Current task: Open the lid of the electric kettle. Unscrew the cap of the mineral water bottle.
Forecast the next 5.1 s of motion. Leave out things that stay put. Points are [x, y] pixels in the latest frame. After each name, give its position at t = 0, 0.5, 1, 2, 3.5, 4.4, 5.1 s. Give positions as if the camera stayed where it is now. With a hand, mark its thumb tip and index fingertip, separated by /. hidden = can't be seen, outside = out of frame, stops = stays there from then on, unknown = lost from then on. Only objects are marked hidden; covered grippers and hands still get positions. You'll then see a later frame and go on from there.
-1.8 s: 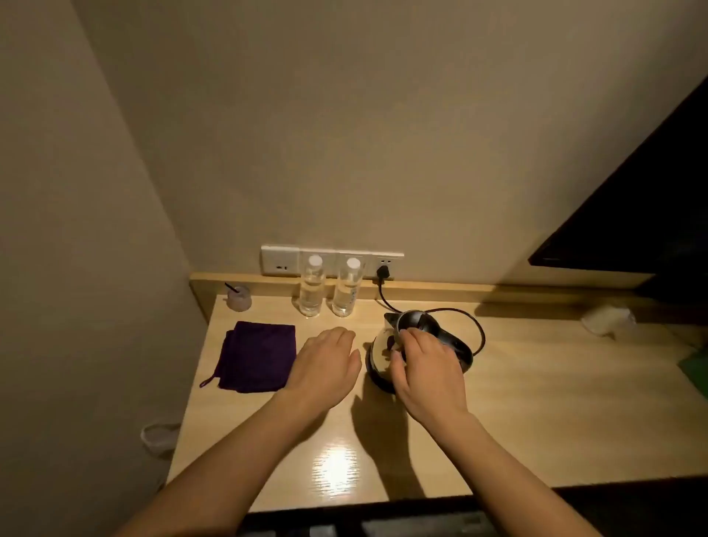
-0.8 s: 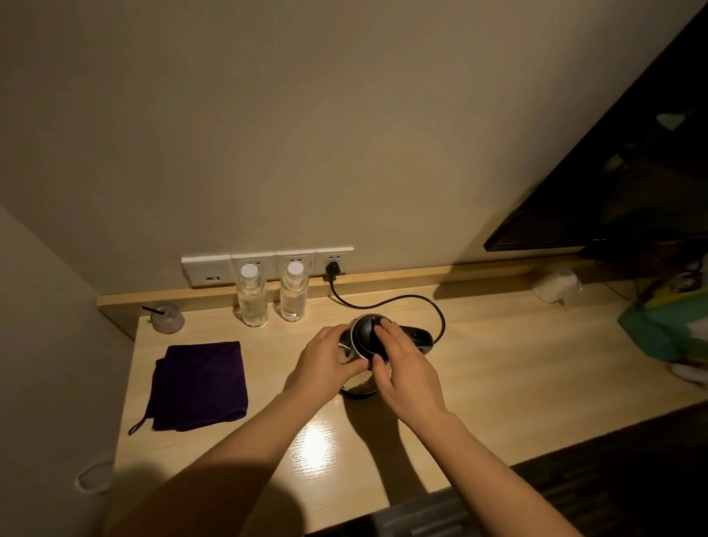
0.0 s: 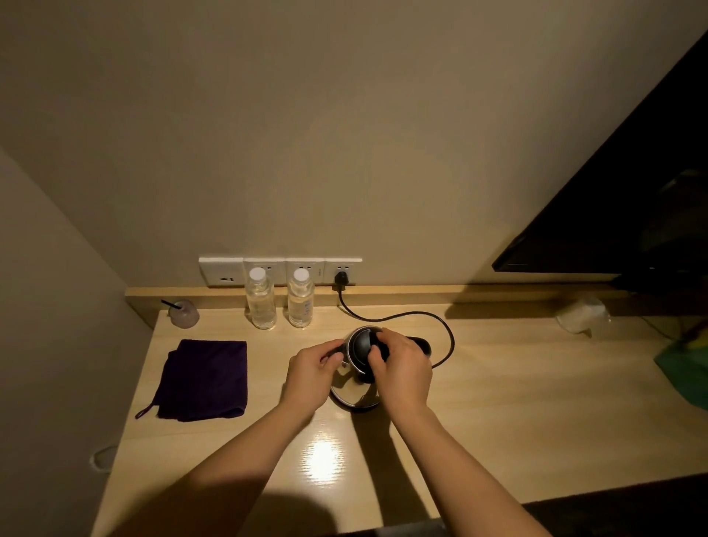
black hinged kettle lid: [368, 347] [410, 336] [417, 337] stops
clear plastic water bottle: [261, 301] [261, 301] [261, 301] [262, 300] [255, 350] [258, 351] [264, 353]
white bottle cap: [258, 273] [258, 273] [258, 273] [259, 274] [245, 319] [205, 307] [221, 364]
left hand: [337, 356]/[347, 339] [351, 342]/[356, 333] [353, 340]/[360, 332] [263, 277]/[258, 263] [239, 318]/[265, 305] [206, 315]/[212, 308] [223, 377]/[213, 365]
right hand: [376, 343]/[380, 328] [427, 341]/[418, 307] [416, 339]/[421, 307] [260, 325]/[271, 294] [238, 356]/[252, 313] [231, 360]/[249, 321] [236, 361]/[256, 325]

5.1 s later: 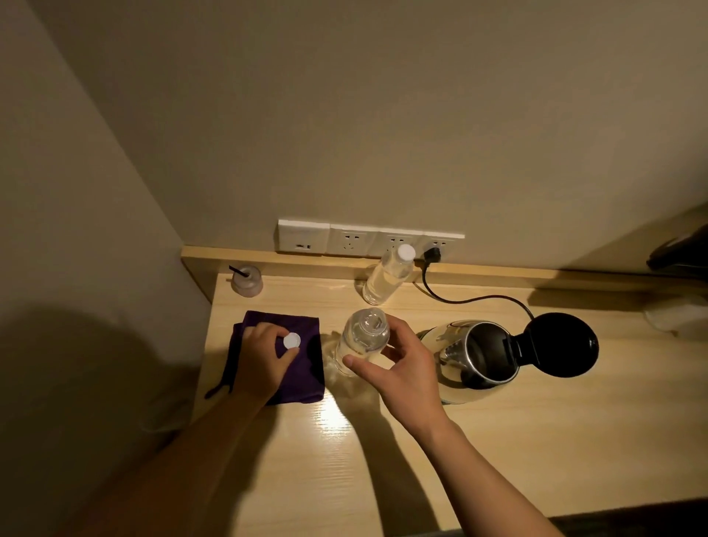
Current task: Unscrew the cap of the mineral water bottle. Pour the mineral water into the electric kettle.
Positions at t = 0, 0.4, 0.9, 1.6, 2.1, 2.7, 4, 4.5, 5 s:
clear plastic water bottle: [358, 341] [371, 344] [414, 360] [439, 376] [445, 375] [435, 381] [430, 381] [437, 384] [428, 374]
left hand: [294, 356]/[284, 342] [358, 386]/[345, 317] [422, 386]/[423, 339] [458, 406]/[448, 367] [466, 397]/[464, 365] [472, 394]/[436, 379] [472, 390]/[420, 381] [478, 389]/[426, 382] [466, 380]/[422, 376]
right hand: [348, 359]/[367, 316] [358, 362]/[381, 317] [402, 387]/[444, 333] [432, 421]/[469, 400] stops

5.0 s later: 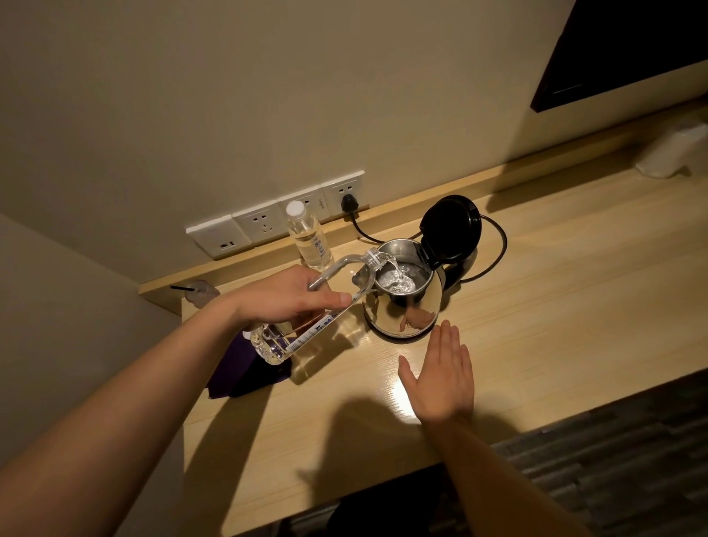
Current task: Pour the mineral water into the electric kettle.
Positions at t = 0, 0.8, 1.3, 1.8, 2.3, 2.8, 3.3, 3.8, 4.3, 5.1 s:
clear plastic water bottle: [316, 307] [311, 308] [310, 306] [309, 304] [309, 302] stops
left hand: [349, 298]/[323, 312] [350, 301]/[323, 313] [346, 301]/[326, 311] [349, 297]/[324, 310] [348, 297]/[323, 310] [349, 298]/[324, 304] [345, 296]/[322, 304] [343, 296]/[319, 302] [344, 299]/[316, 304] [342, 296]/[312, 302]

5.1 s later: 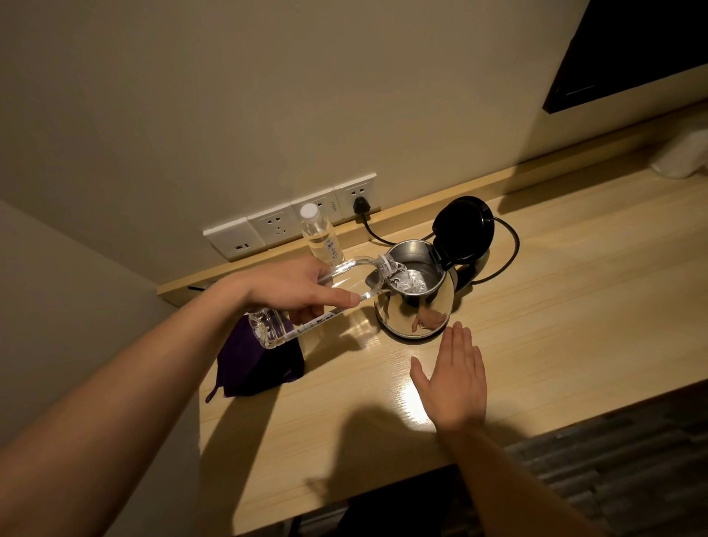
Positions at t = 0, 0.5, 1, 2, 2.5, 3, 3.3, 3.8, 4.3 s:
clear plastic water bottle: [319, 299] [317, 297] [316, 295] [316, 295] [317, 294] [317, 295] [319, 295] [322, 290] [324, 280]
left hand: [356, 296]/[326, 302] [357, 295]/[328, 300] [357, 293]/[328, 299] [357, 295]/[324, 299] [359, 294]/[326, 300] [360, 296]/[328, 299] [363, 295]/[329, 299] [364, 294]/[327, 296] [370, 290]/[319, 290]

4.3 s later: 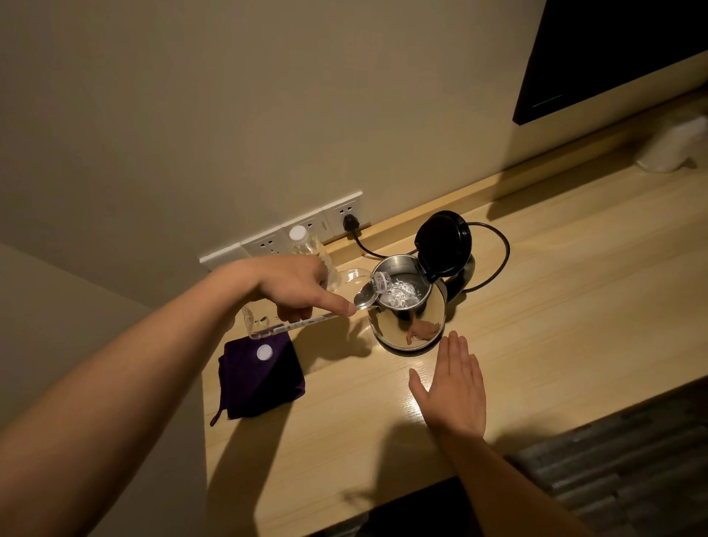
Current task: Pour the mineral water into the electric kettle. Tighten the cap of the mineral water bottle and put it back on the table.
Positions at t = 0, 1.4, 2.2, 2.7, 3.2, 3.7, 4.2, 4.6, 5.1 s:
clear plastic water bottle: [312, 300] [324, 275] [332, 339] [286, 376] [286, 362] [284, 352] [253, 333] [257, 325] [266, 312]
white bottle cap: [264, 352] [264, 352] [264, 352] [264, 352] [258, 351] [244, 319] [196, 272] [217, 271] [227, 251]
left hand: [356, 308]/[309, 310] [358, 303]/[324, 283] [347, 321]/[341, 324] [236, 331]/[298, 332] [258, 336]/[251, 343] [239, 321]/[238, 315] [188, 273]/[187, 253] [211, 272]/[208, 257] [232, 239]/[218, 254]
right hand: [416, 370]/[450, 339] [416, 370]/[451, 339] [433, 357]/[439, 339] [253, 331]/[273, 296] [254, 347]/[267, 312] [252, 337]/[264, 302] [215, 326]/[227, 283] [211, 306]/[231, 271] [225, 287]/[237, 264]

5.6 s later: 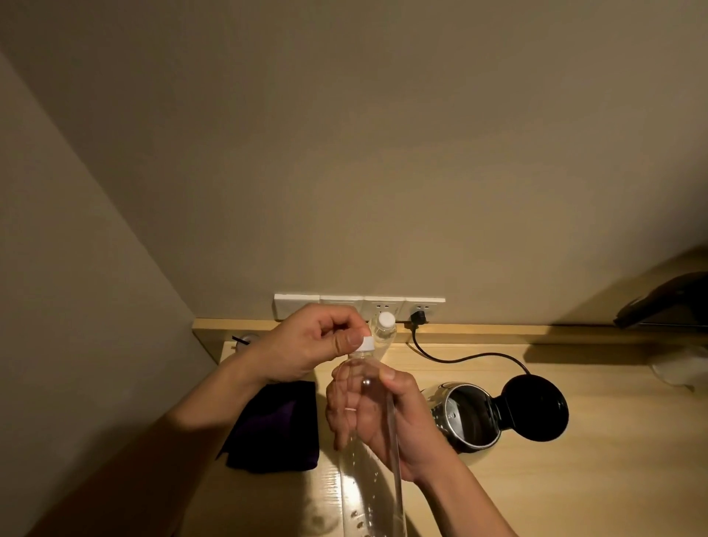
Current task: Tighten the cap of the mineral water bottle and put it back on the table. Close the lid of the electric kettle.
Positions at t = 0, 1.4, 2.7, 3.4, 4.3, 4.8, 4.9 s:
black hinged kettle lid: [534, 407] [534, 407] [531, 406] [470, 413] [464, 410] [473, 414] [473, 414]
clear plastic water bottle: [368, 443] [335, 339] stops
white bottle cap: [363, 343] [340, 319] stops
left hand: [371, 331]/[372, 341] [345, 356]/[338, 322] [431, 380]/[428, 375] [466, 394]/[450, 414] [426, 391]/[420, 403] [248, 403]/[236, 421] [252, 406]/[222, 421]
right hand: [362, 364]/[331, 377] [344, 326]/[340, 309] [539, 433]/[542, 365] [468, 447]/[461, 392] [461, 441]/[460, 378] [316, 418]/[328, 422] [311, 414]/[321, 420]

